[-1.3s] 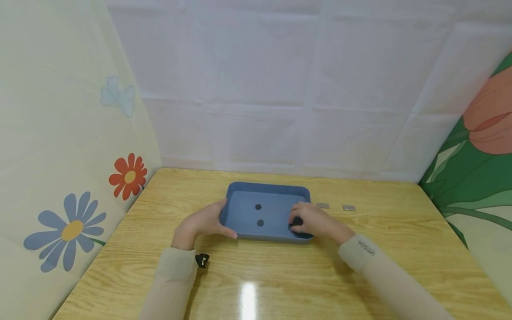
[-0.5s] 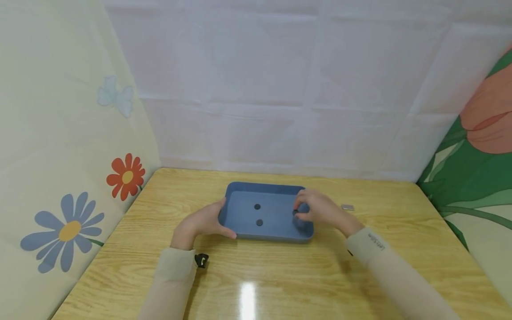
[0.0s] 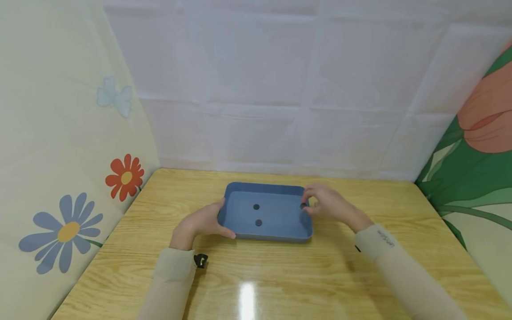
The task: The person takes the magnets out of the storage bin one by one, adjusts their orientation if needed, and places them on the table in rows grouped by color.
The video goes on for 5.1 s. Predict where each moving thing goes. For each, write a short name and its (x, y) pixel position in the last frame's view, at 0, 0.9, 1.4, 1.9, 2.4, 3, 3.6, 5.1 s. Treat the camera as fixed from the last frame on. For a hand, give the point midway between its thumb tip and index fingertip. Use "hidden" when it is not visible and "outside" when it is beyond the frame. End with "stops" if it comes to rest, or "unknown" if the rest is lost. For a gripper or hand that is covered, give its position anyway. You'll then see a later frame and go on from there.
round black magnet: (303, 205) (322, 203) (319, 211) (319, 214) stops
right hand: (294, 208) (313, 207) (311, 214) (310, 218) (311, 218) (305, 207) (280, 209) (249, 225)

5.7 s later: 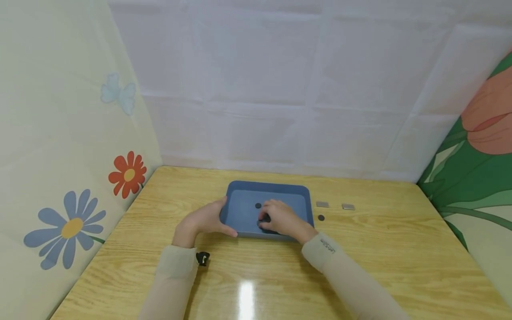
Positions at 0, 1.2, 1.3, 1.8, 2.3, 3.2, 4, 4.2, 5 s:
round black magnet: (260, 222) (276, 211) (280, 208) (300, 204) (324, 203) (338, 210) (337, 218) stops
right hand: (251, 225) (267, 213) (271, 212) (291, 207) (314, 206) (329, 212) (329, 218) (330, 212) (311, 200)

